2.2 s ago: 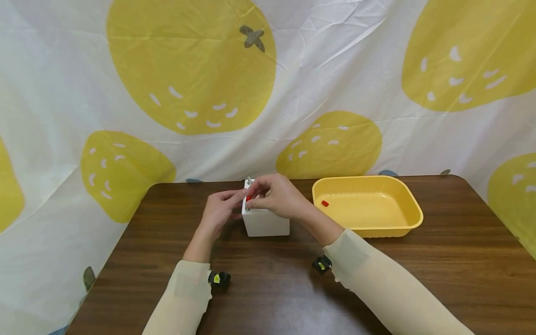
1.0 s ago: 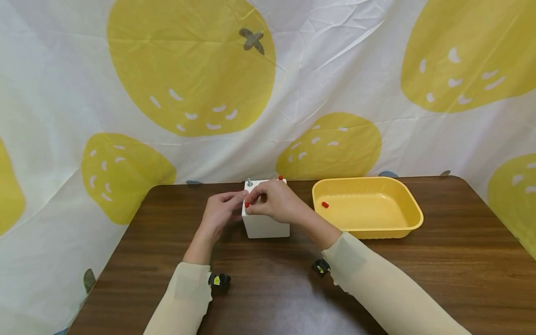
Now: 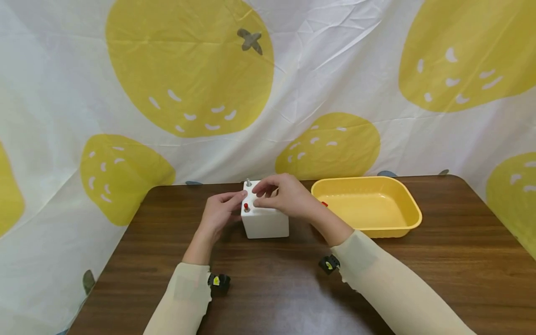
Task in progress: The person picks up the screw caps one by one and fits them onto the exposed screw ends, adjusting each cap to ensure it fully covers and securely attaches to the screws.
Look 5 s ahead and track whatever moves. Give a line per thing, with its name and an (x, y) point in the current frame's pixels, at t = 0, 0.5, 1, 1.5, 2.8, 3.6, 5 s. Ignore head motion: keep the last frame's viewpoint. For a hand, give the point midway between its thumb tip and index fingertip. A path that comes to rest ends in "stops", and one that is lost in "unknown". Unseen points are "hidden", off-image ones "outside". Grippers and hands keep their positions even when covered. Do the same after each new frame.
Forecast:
right hand: (258, 197) (273, 185) (291, 181) (306, 181) (321, 190) (321, 198) (323, 204)

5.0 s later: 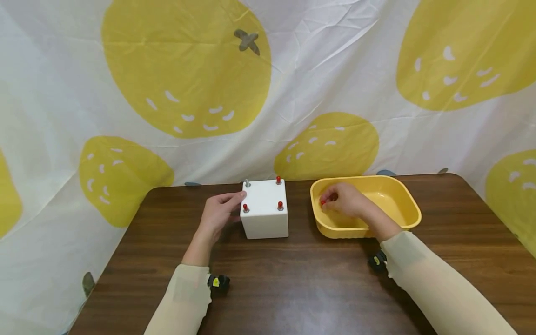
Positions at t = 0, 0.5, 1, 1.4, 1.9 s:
small red screw cap: (322, 200) (323, 195) (322, 188) (315, 181) (301, 174)
right hand: (322, 203) (322, 197) (321, 190) (315, 184) (301, 178)

